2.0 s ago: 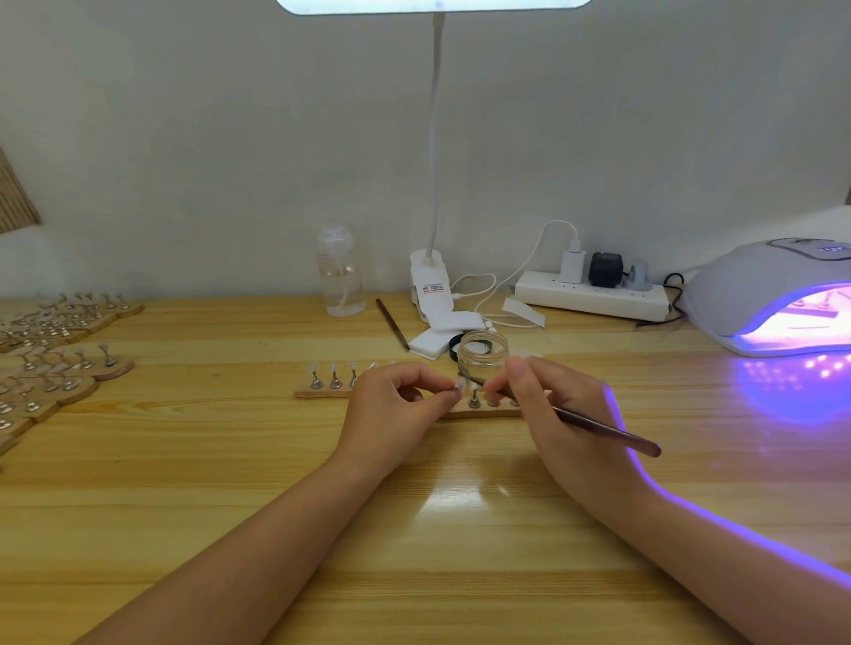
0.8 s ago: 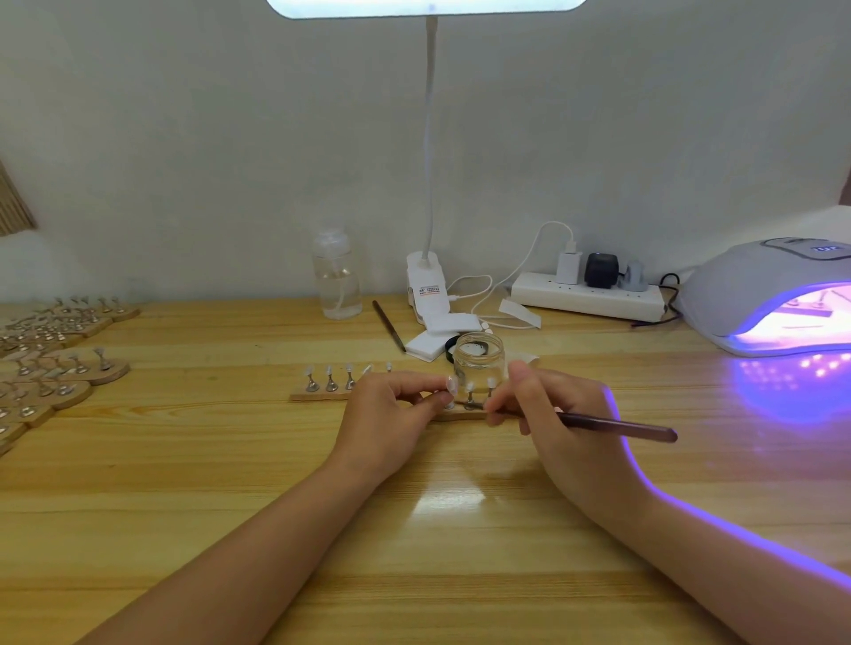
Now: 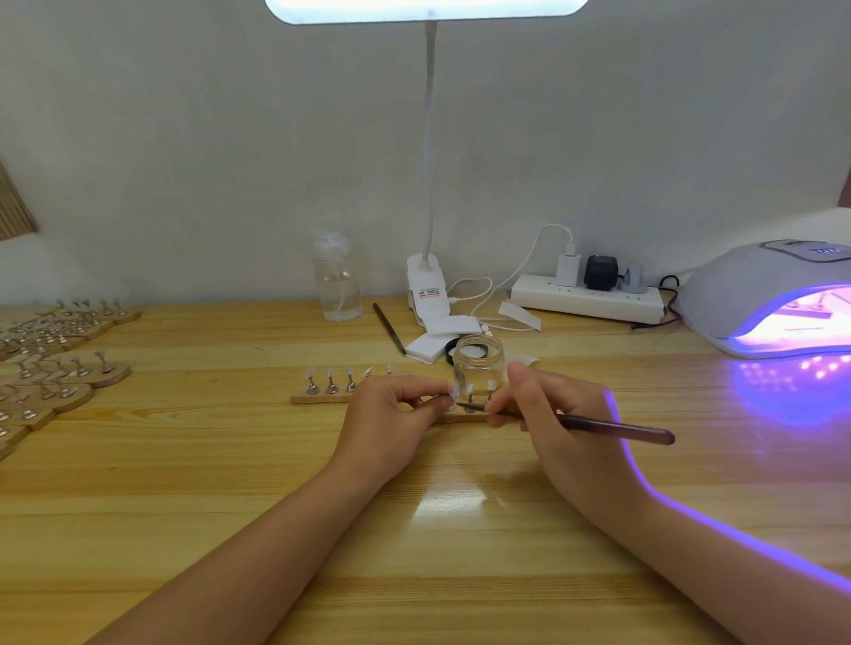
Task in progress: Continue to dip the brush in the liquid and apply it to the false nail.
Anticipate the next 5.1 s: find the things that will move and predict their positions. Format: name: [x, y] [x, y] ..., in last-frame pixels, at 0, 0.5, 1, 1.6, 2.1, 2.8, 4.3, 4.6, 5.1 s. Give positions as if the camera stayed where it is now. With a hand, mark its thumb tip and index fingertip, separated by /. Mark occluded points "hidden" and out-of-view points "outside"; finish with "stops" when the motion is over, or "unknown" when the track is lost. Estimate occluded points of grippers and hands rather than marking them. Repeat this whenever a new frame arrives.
brown-handled nail brush: [566, 422] [563, 420] [555, 419] [567, 418] [561, 410] [570, 408] [548, 400] [525, 421] [517, 424]
left hand: [453, 400]/[465, 389] [453, 400]/[463, 387] [452, 397]/[464, 388] [458, 398]/[465, 386] [458, 394]/[464, 384] [457, 395]/[464, 384] [474, 415]/[461, 391] [470, 419]/[465, 399] [467, 415]/[459, 381]
right hand: [506, 362]/[480, 407] [505, 358]/[480, 406] [501, 360]/[476, 408] [506, 354]/[483, 403] [515, 358]/[481, 396] [523, 351]/[486, 397] [486, 368]/[484, 366] [463, 411]/[472, 381] [467, 412]/[471, 386]

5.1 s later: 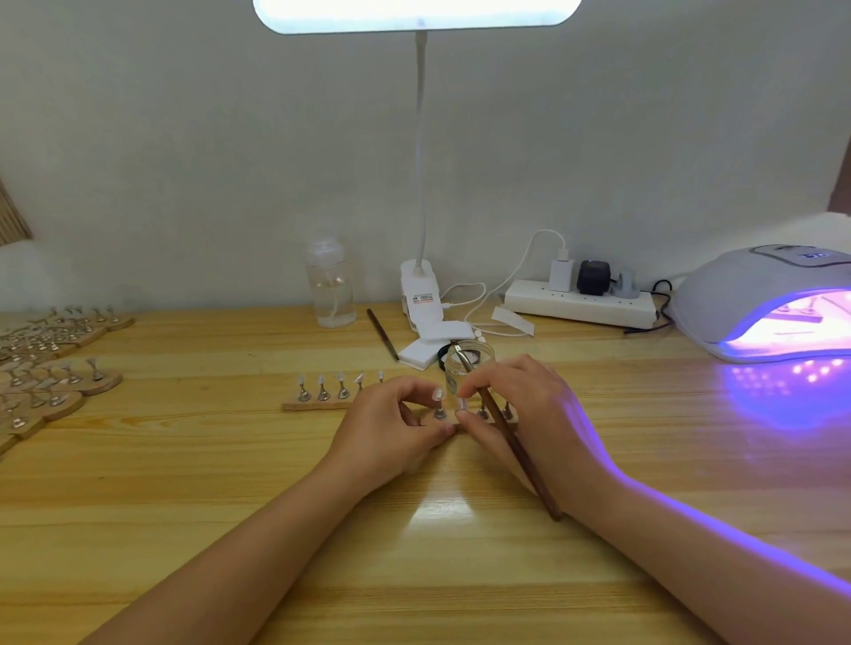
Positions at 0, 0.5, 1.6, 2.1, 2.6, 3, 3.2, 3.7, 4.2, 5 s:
brown-handled nail brush: [507, 431] [524, 421] [502, 305] [547, 289] [577, 365] [557, 404] [565, 408] [568, 407] [564, 406] [580, 401]
false nail on metal stand: [461, 406] [459, 395] [439, 378] [441, 379] [445, 385] stops
left hand: [457, 422]/[450, 388] [462, 404]/[473, 391] [445, 388]/[452, 380] [445, 391]/[453, 378] [447, 395]/[458, 381] [446, 398]/[461, 385] [446, 397]/[461, 386] [446, 400]/[460, 386] [447, 399]/[457, 387] [452, 391]/[453, 385]
right hand: [458, 419]/[461, 393] [454, 405]/[466, 369] [448, 313]/[478, 333] [502, 277]/[524, 302] [522, 333]/[501, 334] [509, 347]/[474, 386] [518, 348]/[481, 393] [521, 346]/[483, 397] [518, 346]/[483, 398] [535, 334]/[497, 382]

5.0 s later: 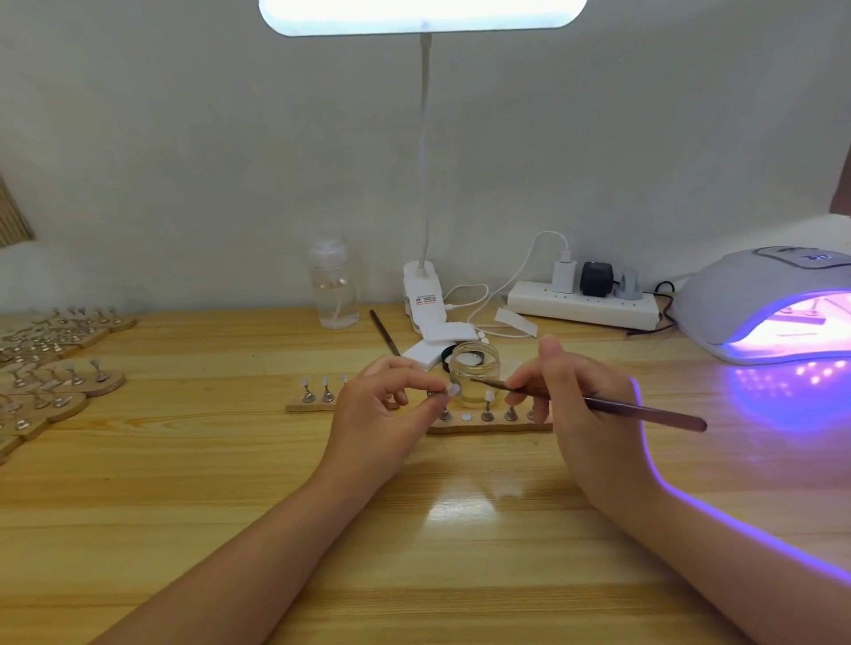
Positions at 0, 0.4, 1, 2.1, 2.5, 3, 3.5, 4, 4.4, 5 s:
brown-handled nail brush: [588, 403] [568, 417] [572, 415] [572, 415] [578, 418] [574, 413] [577, 415] [566, 411] [587, 401] [524, 412]
left hand: [457, 393]/[459, 386] [453, 397]/[455, 393] [454, 398]/[454, 393] [455, 395]/[454, 394] [453, 391]/[454, 386] [451, 386]/[465, 370] [448, 390]/[465, 373] [451, 390]/[467, 376] [459, 393]/[465, 380] [477, 404]/[471, 389]
right hand: [542, 335]/[504, 383] [507, 355]/[481, 400] [521, 354]/[483, 403] [521, 354]/[483, 406] [521, 350]/[489, 402] [537, 350]/[488, 380] [521, 350]/[487, 401] [515, 350]/[485, 394] [567, 332]/[507, 359] [460, 399]/[466, 378]

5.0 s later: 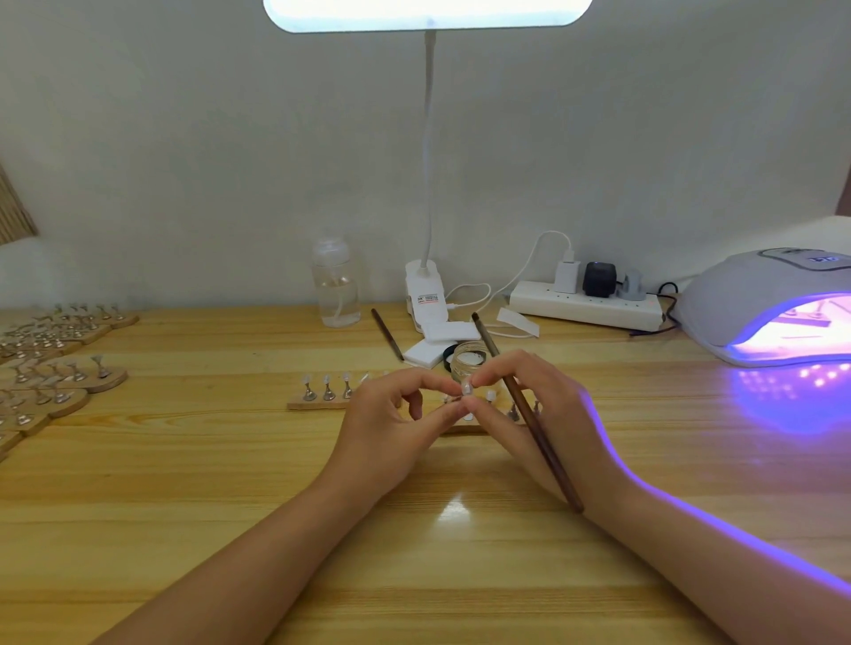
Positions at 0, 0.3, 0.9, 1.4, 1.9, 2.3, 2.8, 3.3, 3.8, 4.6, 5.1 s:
brown-handled nail brush: [527, 412] [523, 410] [510, 419] [524, 416] [524, 425] [537, 415] [552, 290] [493, 321] [551, 288] [565, 365] [562, 403]
false nail on metal stand: [491, 398] [491, 398] [491, 398] [491, 401] [491, 398] [478, 388] [455, 371] [451, 371] [454, 372] stops
left hand: [479, 404]/[473, 389] [479, 418]/[458, 355] [466, 419]/[453, 365] [461, 420]/[449, 365] [467, 417]/[453, 354] [489, 401]/[483, 379] [461, 387]/[465, 377] [455, 388]/[462, 380] stops
right hand: [462, 399]/[468, 378] [465, 399]/[468, 382] [459, 411]/[464, 393] [476, 409]/[483, 390] [474, 407]/[478, 388] [477, 384]/[472, 358] [501, 277]/[497, 301] [448, 312]/[488, 328] [515, 265]/[532, 294] [507, 327]/[490, 330] [508, 342]/[473, 368]

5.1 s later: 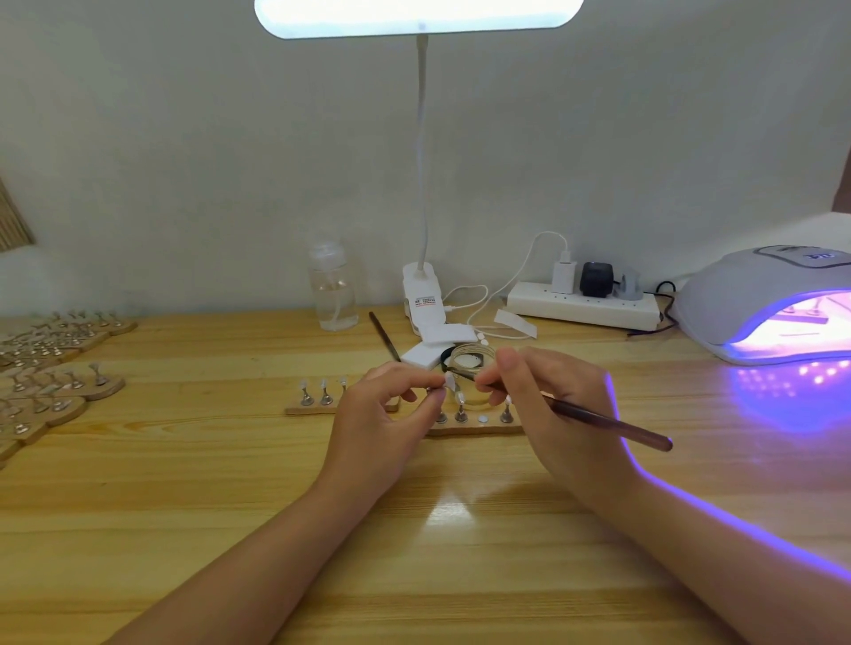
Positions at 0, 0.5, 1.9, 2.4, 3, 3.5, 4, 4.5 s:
right hand: [502, 345]/[468, 371] [512, 349]/[475, 388] [515, 337]/[471, 377] [523, 344]/[477, 391] [518, 343]/[477, 400] [499, 348]/[471, 387] [535, 328]/[488, 375] [492, 351]/[469, 392]

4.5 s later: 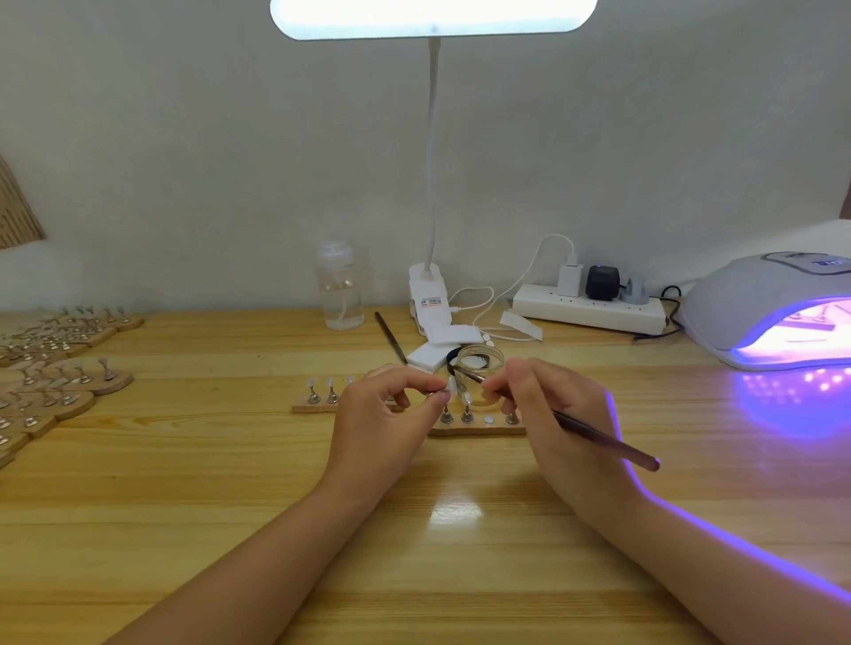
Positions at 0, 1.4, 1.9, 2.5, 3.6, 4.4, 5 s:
brown-handled nail brush: [556, 416] [564, 416] [575, 419] [572, 417] [576, 414] [567, 411] [569, 410]
left hand: [450, 395]/[454, 387] [452, 395]/[454, 390] [451, 393]/[456, 385] [451, 388]/[458, 378] stops
right hand: [501, 352]/[478, 392] [515, 352]/[485, 394] [531, 353]/[486, 397] [525, 354]/[484, 396] [532, 346]/[487, 391] [524, 340]/[482, 394] [530, 333]/[482, 388]

